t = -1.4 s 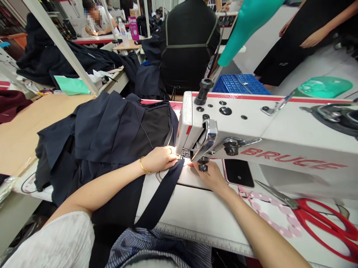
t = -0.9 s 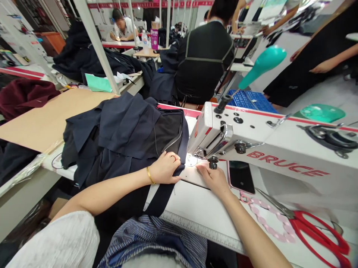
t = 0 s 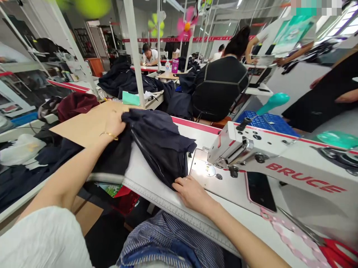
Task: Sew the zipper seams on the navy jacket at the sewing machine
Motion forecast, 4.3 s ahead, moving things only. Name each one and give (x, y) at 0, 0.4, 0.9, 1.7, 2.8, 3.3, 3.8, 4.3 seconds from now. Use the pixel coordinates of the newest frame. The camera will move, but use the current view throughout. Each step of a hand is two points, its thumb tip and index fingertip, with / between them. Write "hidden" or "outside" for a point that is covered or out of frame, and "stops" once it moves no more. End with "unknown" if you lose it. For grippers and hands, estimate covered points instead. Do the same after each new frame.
navy jacket with zipper: (152, 145) (152, 140) (153, 141) (157, 142) (163, 143) (141, 147) (152, 144) (154, 140)
white tailor's chalk: hidden hidden hidden hidden (281, 226) (292, 229) (256, 218) (180, 181)
left hand: (124, 120)/(125, 115) (144, 151)/(148, 149) (153, 185)/(156, 183) (159, 196)/(163, 191) (171, 203)/(179, 194) (168, 206)/(181, 192) (164, 205)/(174, 188) (163, 201)/(171, 186)
right hand: (178, 191)/(174, 189) (172, 181)/(168, 181) (184, 183)/(180, 186) (174, 200)/(172, 187) (295, 239)/(286, 230) (294, 240)/(283, 226) (254, 219)/(261, 223) (179, 181)/(178, 177)

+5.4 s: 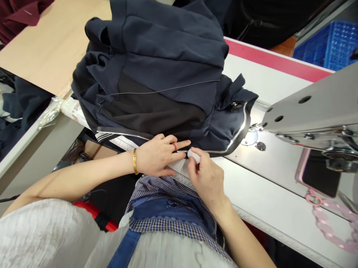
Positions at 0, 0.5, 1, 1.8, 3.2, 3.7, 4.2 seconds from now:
navy jacket with zipper: (159, 80) (158, 80) (160, 82) (140, 71) (174, 80) stops
white tailor's chalk: (194, 156) (194, 158) (281, 171) hidden (278, 169) (215, 166) (214, 165)
left hand: (174, 174)/(181, 156) (173, 174)/(182, 156) (176, 175)/(182, 157) (73, 95)/(84, 90) (182, 186)/(197, 165) (188, 185)/(201, 164) (188, 182)/(201, 163)
right hand: (194, 157)/(192, 150) (194, 159)/(190, 152) (279, 171)/(283, 164) (223, 99)/(211, 93) (268, 166)/(279, 160) (214, 169)/(215, 164) (210, 168)/(217, 160)

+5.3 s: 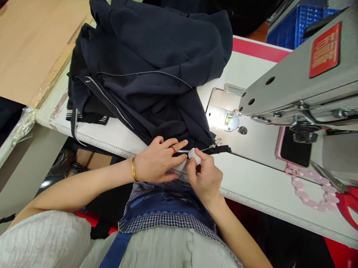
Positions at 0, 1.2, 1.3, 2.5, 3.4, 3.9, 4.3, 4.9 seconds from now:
navy jacket with zipper: (151, 74) (145, 79) (151, 78) (127, 72) (123, 105) (144, 104) (145, 102) (151, 97)
white tailor's chalk: (194, 156) (266, 147) stops
left hand: (177, 176)/(184, 158) (216, 153)/(222, 144) (214, 154)/(217, 146) (64, 125)/(69, 133) (117, 177)/(122, 174) (140, 181)/(142, 181) (141, 168)/(140, 171) (145, 163)/(148, 162)
right hand: (193, 159)/(194, 150) (236, 146)/(224, 143) (226, 145)/(216, 143) unknown

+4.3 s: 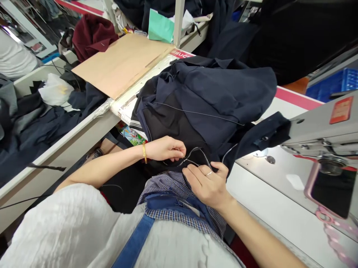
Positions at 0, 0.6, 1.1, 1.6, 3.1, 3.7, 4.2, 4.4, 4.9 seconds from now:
left hand: (184, 156)/(181, 159) (184, 155)/(185, 156) (182, 165)/(183, 165) (179, 170)/(182, 173) (166, 147)/(166, 150) (169, 146)/(166, 150) (166, 147)/(165, 150) (156, 146)/(157, 150) (161, 138)/(160, 142)
right hand: (187, 171)/(185, 170) (186, 165)/(183, 163) (188, 170)/(192, 164) (190, 177)/(193, 183) (182, 157)/(176, 150) (174, 153)/(173, 155) (171, 155)/(173, 148) (178, 157)/(173, 153) (170, 144)/(165, 139)

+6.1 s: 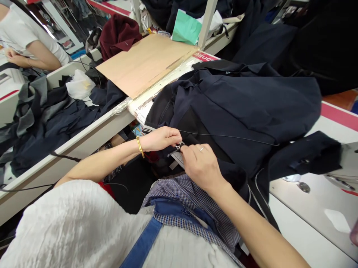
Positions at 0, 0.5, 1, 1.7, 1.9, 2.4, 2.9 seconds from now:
left hand: (183, 141)/(175, 145) (183, 154)/(182, 147) (179, 144)/(175, 150) (172, 159)/(181, 161) (171, 156)/(173, 160) (181, 165)/(195, 168) (183, 168)/(189, 169)
right hand: (183, 152)/(182, 152) (184, 152)/(185, 154) (184, 160)/(180, 158) (188, 160)/(188, 162) (190, 166)/(190, 165) (193, 173)/(190, 170) (190, 172)/(193, 171)

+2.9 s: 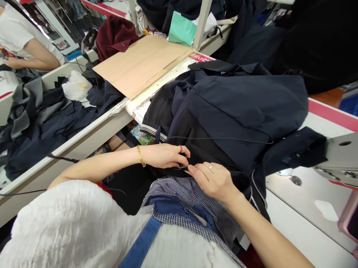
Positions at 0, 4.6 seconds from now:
navy jacket with zipper: (228, 125) (221, 112)
left hand: (182, 166)/(188, 167) (237, 128)/(258, 139)
right hand: (189, 170)/(191, 169) (209, 167)/(211, 157)

